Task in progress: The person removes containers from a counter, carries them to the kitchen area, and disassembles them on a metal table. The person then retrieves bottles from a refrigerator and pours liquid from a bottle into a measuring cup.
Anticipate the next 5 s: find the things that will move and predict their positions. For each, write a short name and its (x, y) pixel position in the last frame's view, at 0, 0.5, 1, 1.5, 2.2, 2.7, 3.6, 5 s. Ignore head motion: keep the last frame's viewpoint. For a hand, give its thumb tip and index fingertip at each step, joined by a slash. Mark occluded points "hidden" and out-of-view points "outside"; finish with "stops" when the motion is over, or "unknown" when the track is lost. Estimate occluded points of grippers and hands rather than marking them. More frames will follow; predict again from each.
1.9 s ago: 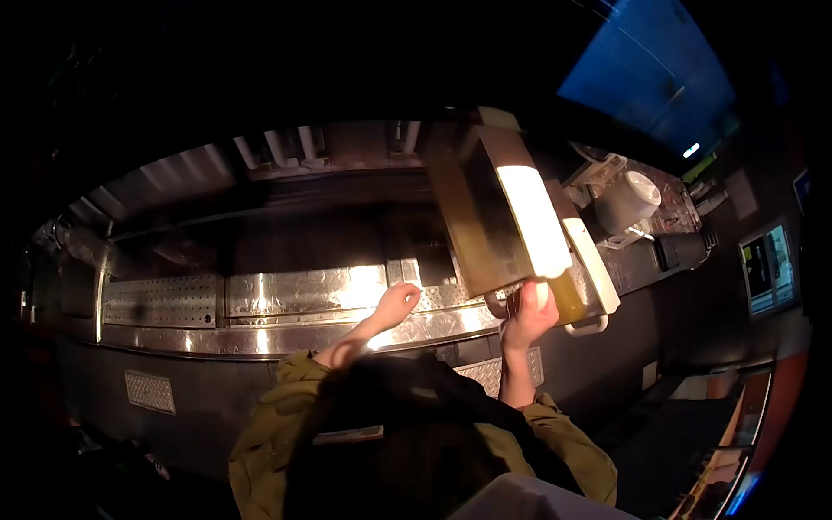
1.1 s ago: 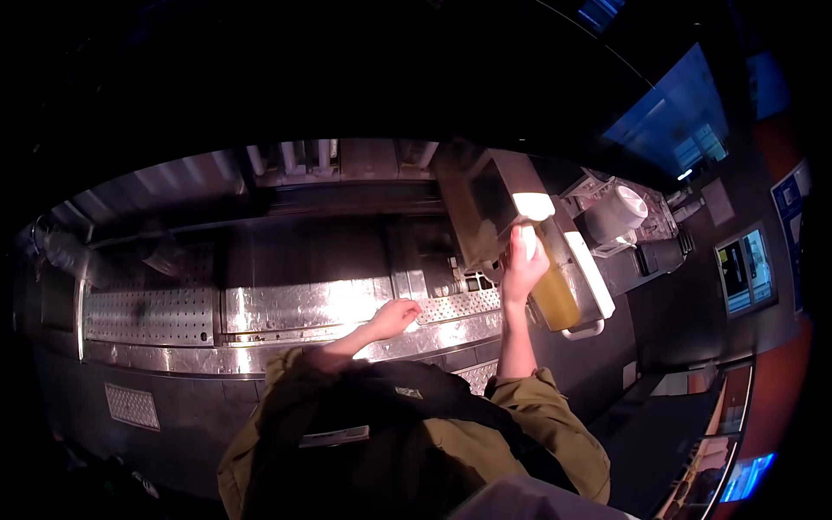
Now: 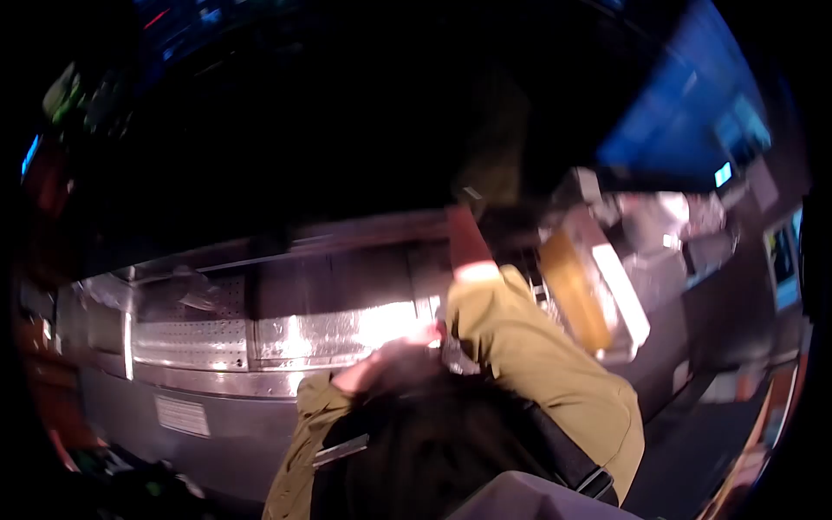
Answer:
clear container of orange juice with white lid: (591, 286) (591, 286) (593, 290) (527, 295) (426, 230) (412, 217) (395, 180) hidden
left hand: (449, 335)/(450, 335) (521, 317)/(518, 325) (566, 205)/(561, 209) (459, 299)/(464, 303) (391, 214)/(415, 225) (405, 202)/(410, 205) (375, 264)/(377, 264) (351, 234)/(359, 223)
right hand: (438, 155)/(449, 149) (652, 362)/(667, 358) (623, 348)/(616, 363) (604, 360)/(594, 375) (461, 291)/(446, 313) (402, 204)/(397, 235) (393, 149)/(400, 153) (603, 294)/(603, 299)

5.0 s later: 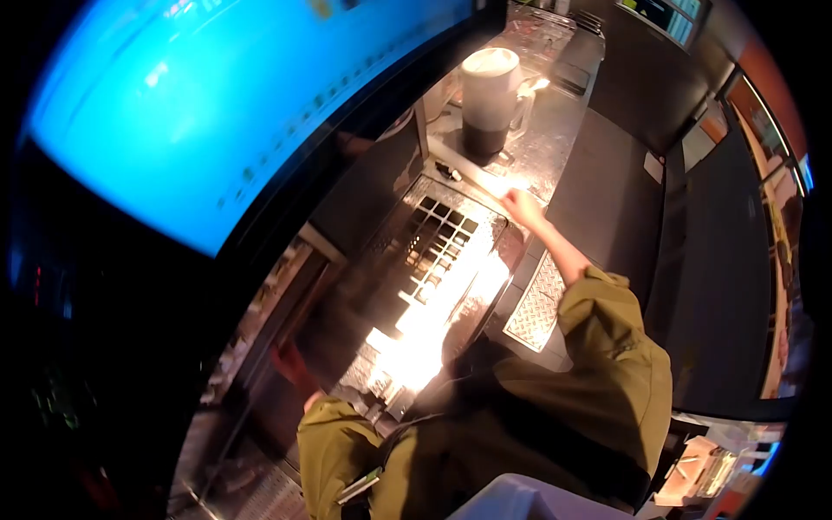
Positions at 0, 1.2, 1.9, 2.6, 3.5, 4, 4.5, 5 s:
metal spray nozzle with black hose: (447, 172) (482, 125) (502, 260) (426, 331) (457, 283) (456, 286) (398, 348) (394, 310)
long white plastic rod: (468, 169) (482, 182) stops
left hand: (272, 348)/(271, 334) (307, 336)/(310, 327) (273, 348)/(273, 338) (276, 347)/(274, 338) (276, 346)/(269, 336) (277, 348)/(275, 343) (274, 345)/(272, 338) (274, 346)/(275, 336)
right hand: (503, 199)/(509, 202) (476, 132)/(494, 123) (507, 264)/(516, 258) (442, 328)/(442, 323) (472, 286)/(470, 283) (468, 293)/(468, 288) (410, 352)/(413, 351) (394, 315)/(399, 316)

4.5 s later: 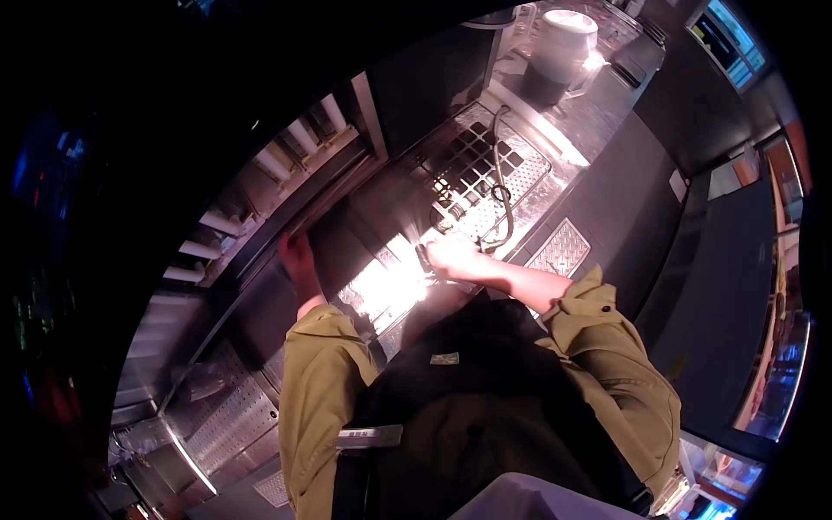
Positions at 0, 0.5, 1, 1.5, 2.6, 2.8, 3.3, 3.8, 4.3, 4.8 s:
metal spray nozzle with black hose: (425, 256) (421, 220) (477, 198) (580, 170) (607, 167) (607, 156) (577, 147) (574, 153) (578, 158) (551, 132)
long white plastic rod: (536, 126) (536, 126) (536, 126) (536, 126) (520, 108) (536, 96) (525, 103) (557, 96) (568, 103) (579, 134)
left hand: (283, 235)/(283, 227) (282, 236)/(286, 225) (311, 242)/(310, 236) (539, 109)/(536, 105) (549, 119)/(529, 112) (556, 93)/(526, 90) (543, 106)/(536, 105) (585, 116)/(574, 104) (601, 132)/(592, 123) (612, 168)/(603, 157)
right hand: (439, 261)/(442, 261) (426, 223)/(428, 227) (502, 208)/(505, 201) (603, 157)/(596, 149) (632, 147)/(629, 144) (635, 139)/(630, 138) (623, 127)/(618, 131) (613, 134)/(612, 138) (615, 140)/(614, 146) (603, 126)/(601, 130)

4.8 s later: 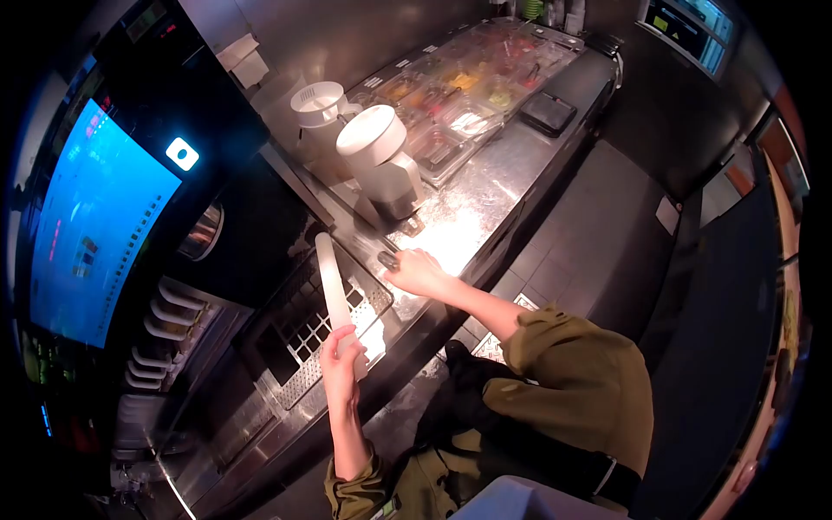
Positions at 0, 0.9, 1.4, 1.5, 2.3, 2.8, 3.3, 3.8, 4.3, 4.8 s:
metal spray nozzle with black hose: (389, 261) (353, 235) (353, 235) (353, 235) (353, 235) (353, 235) (353, 235) (341, 228) (383, 289) (426, 248)
long white plastic rod: (338, 303) (352, 342) (361, 75) (344, 24) (282, 87) hidden hidden hidden hidden hidden
left hand: (360, 344)/(355, 330) (331, 341)/(337, 325) (324, 323)/(315, 307) (326, 338)/(321, 330) (346, 351)/(338, 355) (468, 424)/(474, 422) (424, 481)/(426, 479) (479, 483)/(483, 482) (392, 445)/(393, 443) (423, 464)/(427, 461)
right hand: (387, 274)/(402, 269) (360, 351)/(327, 321) (364, 41)/(367, 63) outside/(351, 7) (285, 92)/(282, 86) (403, 116)/(401, 111) (379, 276)/(379, 265) (342, 236)/(352, 222) (371, 266)/(374, 262) (418, 258)/(424, 268)

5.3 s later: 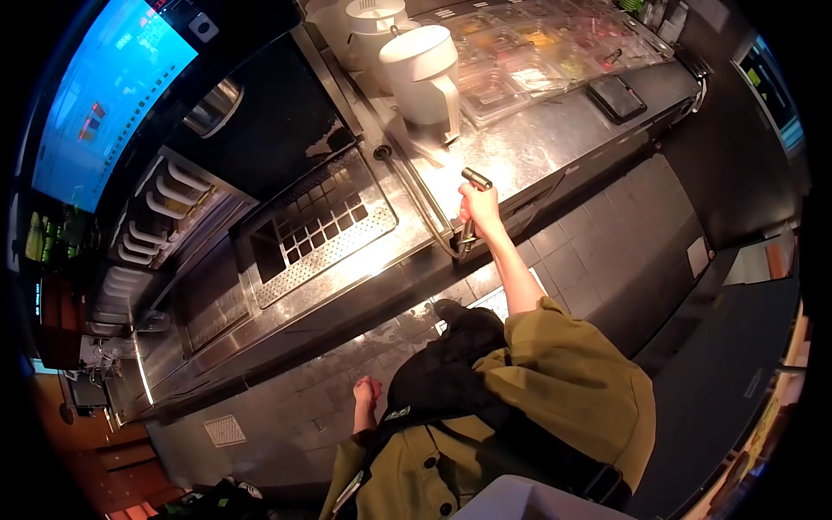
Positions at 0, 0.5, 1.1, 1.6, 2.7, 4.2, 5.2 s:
metal spray nozzle with black hose: (476, 179) (405, 131) (358, 112) hidden hidden hidden hidden
clear container of dark liquid with white lid: hidden hidden hidden hidden hidden (136, 261) (127, 338)
left hand: (368, 376)/(370, 378) (374, 378)/(374, 379) (300, 307)/(300, 302) (410, 437)/(415, 435) (288, 455)/(291, 454) (171, 382)/(171, 393) (174, 382)/(169, 389)
right hand: (460, 187)/(464, 192) (390, 145)/(396, 149) (345, 125)/(358, 104) (262, 154)/(257, 143) (116, 303)/(104, 303) (120, 247)/(126, 246) (134, 362)/(144, 369)

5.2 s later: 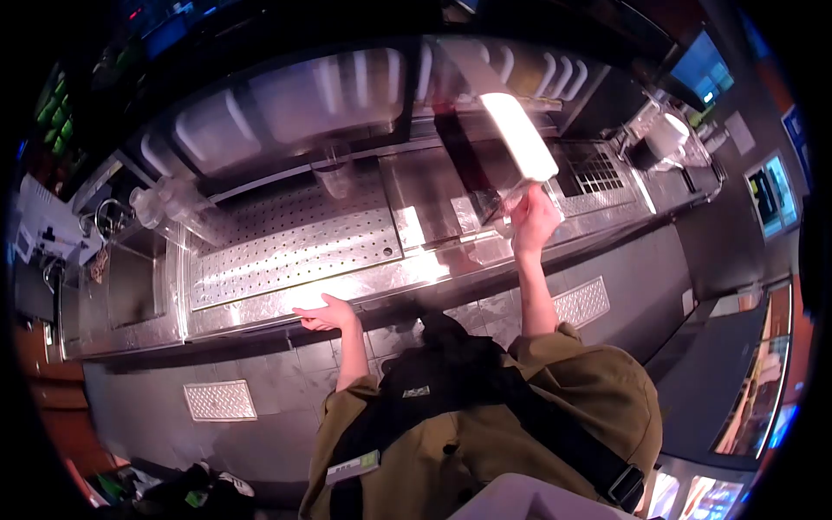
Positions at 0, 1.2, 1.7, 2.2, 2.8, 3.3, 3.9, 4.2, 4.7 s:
clear container of dark liquid with white lid: (494, 146) (247, 245) (237, 238) stops
sliding refrigerator door with frosted window: (325, 99) (325, 99) (325, 99) (317, 117) (320, 124) (315, 120) (336, 117) (346, 134) (461, 131)
left hand: (320, 295)/(293, 308) (221, 257)/(230, 218) (227, 248)/(236, 213) (225, 242)/(236, 213) (226, 244)/(235, 210) (171, 211)/(161, 193) (244, 136)/(240, 121) (231, 151)/(232, 127) (281, 124)/(273, 104)
right hand: (535, 186)/(524, 211) (351, 189)/(353, 194) (433, 99)/(440, 102) (364, 112)/(383, 83) (330, 93)/(315, 77) (373, 107)/(362, 89) (292, 125)/(289, 108) (405, 118)/(411, 115) (528, 119)/(546, 119)

